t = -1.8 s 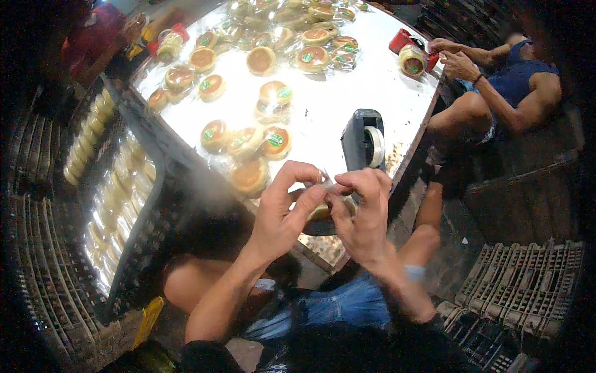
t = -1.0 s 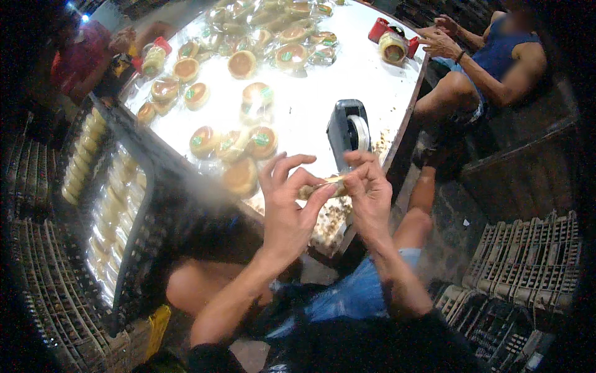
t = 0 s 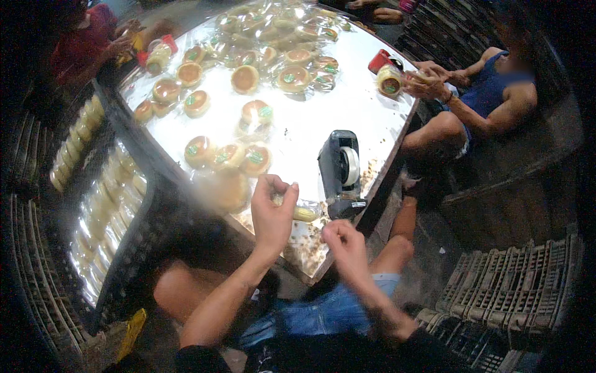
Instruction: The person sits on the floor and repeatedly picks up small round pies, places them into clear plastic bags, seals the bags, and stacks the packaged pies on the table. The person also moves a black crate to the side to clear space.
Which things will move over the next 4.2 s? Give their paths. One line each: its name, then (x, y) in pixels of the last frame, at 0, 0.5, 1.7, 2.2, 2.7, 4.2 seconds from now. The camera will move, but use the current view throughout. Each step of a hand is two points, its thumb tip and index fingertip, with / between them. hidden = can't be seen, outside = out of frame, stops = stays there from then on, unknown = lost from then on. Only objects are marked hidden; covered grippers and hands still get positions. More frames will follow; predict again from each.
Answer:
round pie in clear bag: (300, 212) (289, 203) (317, 162) stops
round pie in clear bag: (254, 130) (254, 130) (250, 150) (313, 216) (312, 229) (284, 224)
left hand: (294, 185)/(283, 189) (281, 191)/(274, 168) (217, 134)/(229, 131) (269, 189)/(269, 190) (318, 216)/(297, 196) (280, 203)/(270, 204)
right hand: (331, 231)/(330, 237) (302, 205)/(302, 193) (248, 171)/(253, 127) (354, 193)/(352, 190) (344, 198)/(346, 191) (323, 201)/(324, 186)

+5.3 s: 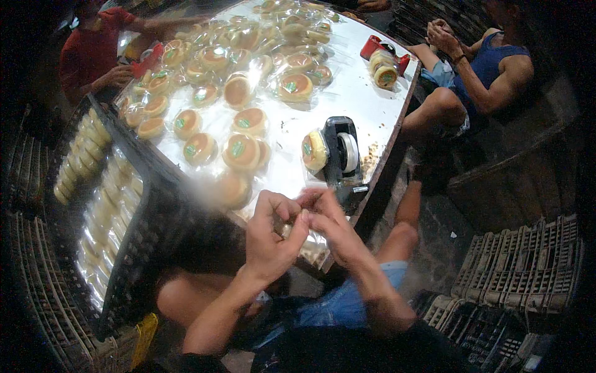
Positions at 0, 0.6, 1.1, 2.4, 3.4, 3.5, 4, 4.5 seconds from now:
round pie in clear bag: (296, 227) (212, 199) (307, 154) (301, 153) stops
round pie in clear bag: (240, 151) (239, 149) (367, 107) (313, 220) (304, 210) (303, 222) (271, 226) (271, 225)
left hand: (296, 209)/(282, 204) (234, 202)/(223, 177) (304, 145)/(298, 145) (279, 180)/(286, 186) (292, 193)/(295, 189) (286, 188)/(288, 187) (283, 206)/(275, 196) (251, 188)/(254, 192)
right hand: (299, 209)/(299, 191) (238, 147)/(249, 126) (369, 130)/(407, 101) (348, 178)/(344, 176) (306, 206)/(318, 180) (306, 204)/(326, 179) (286, 220)/(292, 185) (272, 228)/(287, 185)

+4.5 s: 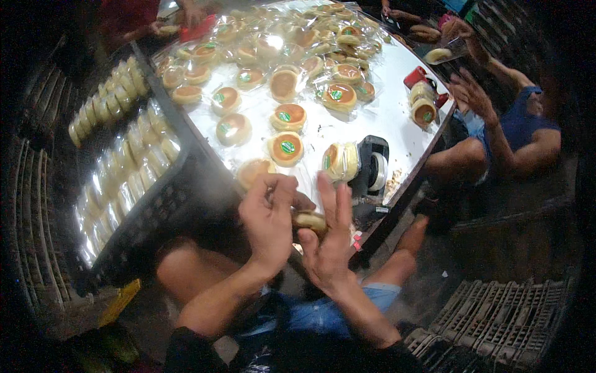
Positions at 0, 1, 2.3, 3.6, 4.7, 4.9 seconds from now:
round pie in clear bag: (308, 223) (319, 237) (320, 200) (319, 161) stops
round pie in clear bag: (285, 148) (285, 148) (285, 148) (285, 148) (312, 217) (333, 226)
left hand: (293, 183)/(292, 187) (328, 213)/(314, 180) (313, 176)/(304, 173) (326, 160)/(311, 155) (285, 174)/(291, 180) (302, 190)/(309, 198)
right hand: (304, 226)/(328, 189) (334, 218)/(338, 210) (383, 179)/(383, 190) (348, 149)/(352, 146) (387, 181)/(381, 177) (369, 209)/(373, 196)

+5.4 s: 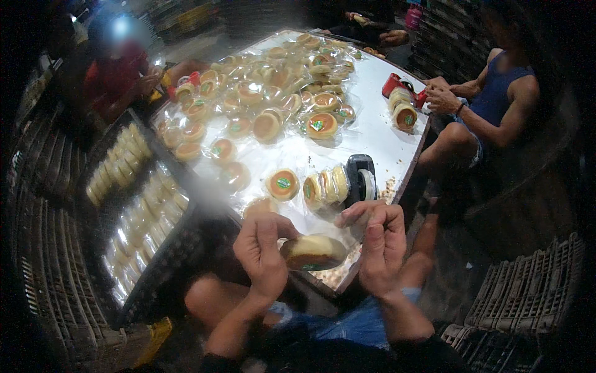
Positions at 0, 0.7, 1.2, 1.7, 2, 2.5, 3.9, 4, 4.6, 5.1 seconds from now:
round pie in clear bag: (313, 253) (283, 238) (275, 238) (292, 238) (302, 252) (303, 236) (259, 196) (244, 193) (290, 194) (304, 190)
round pie in clear bag: (282, 185) (282, 185) (282, 185) (282, 185) (282, 185) (282, 185) (282, 185) (282, 185) (307, 140) (330, 216)
left hand: (261, 219)/(281, 229) (287, 218)/(257, 201) (288, 220)/(282, 215) (298, 225)/(261, 188) (303, 227)/(289, 207) (294, 217)/(286, 217) (257, 203)/(257, 190) (250, 200)/(242, 188) (299, 196)/(285, 189) (301, 181)/(302, 182)
right hand: (371, 225)/(368, 218) (347, 204)/(342, 200) (287, 241)/(303, 200) (317, 228)/(310, 219) (317, 239)/(315, 232) (371, 213)/(378, 202) (289, 208)/(292, 194) (288, 182)/(298, 171) (308, 140)/(322, 126) (356, 196)/(357, 191)

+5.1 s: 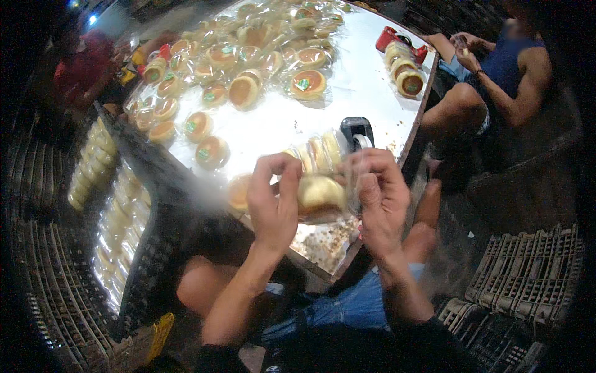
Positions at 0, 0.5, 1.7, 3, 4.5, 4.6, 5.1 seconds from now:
round pie in clear bag: (321, 199) (325, 226) (315, 224) (306, 201) (278, 172) stops
round pie in clear bag: (242, 192) (242, 192) (242, 192) (242, 192) (356, 165) (349, 179) (335, 232)
left hand: (281, 160)/(284, 158) (299, 193)/(291, 186) (317, 197)/(274, 158) (292, 181)/(279, 180) (265, 151)/(247, 144) (264, 149)/(257, 144) (304, 198)/(318, 198)
right hand: (353, 175)/(353, 167) (364, 186)/(360, 181) (328, 206)/(328, 195) (378, 194)/(379, 202) (370, 166)/(395, 135) (359, 182)/(381, 152) (365, 195)/(355, 191)

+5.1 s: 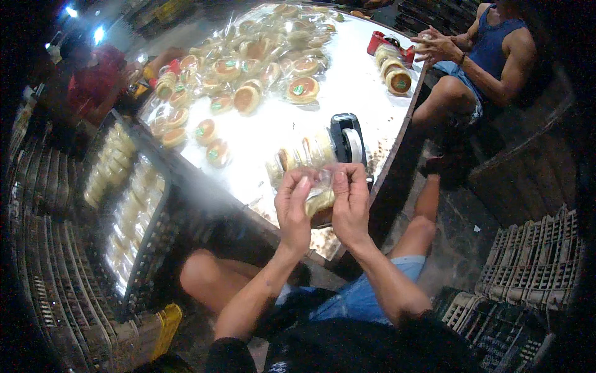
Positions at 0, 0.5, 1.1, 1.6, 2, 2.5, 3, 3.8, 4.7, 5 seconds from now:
round pie in clear bag: (320, 205) (306, 205) (288, 221) (283, 213) (309, 231) (299, 213) (292, 205) (290, 218) (241, 163) hidden
round pie in clear bag: (217, 153) (217, 153) (217, 153) (217, 153) (217, 153) (217, 153) (217, 153) (217, 153) (211, 151) (251, 178)
left hand: (293, 177)/(306, 179) (277, 182)/(273, 188) (257, 194)/(221, 175) (282, 190)/(278, 189) (294, 198)/(262, 167) (293, 198)/(282, 188) (276, 192)/(261, 193) (291, 199)/(277, 203) (206, 161)/(200, 151) (217, 162)/(230, 156)
right hand: (346, 172)/(340, 172) (340, 178)/(338, 176) (331, 178)/(331, 174) (285, 216)/(289, 188) (318, 207)/(306, 192) (317, 198)/(317, 193) (372, 174)/(381, 173) (305, 203)/(312, 175) (208, 146)/(229, 139) (262, 184)/(271, 156)

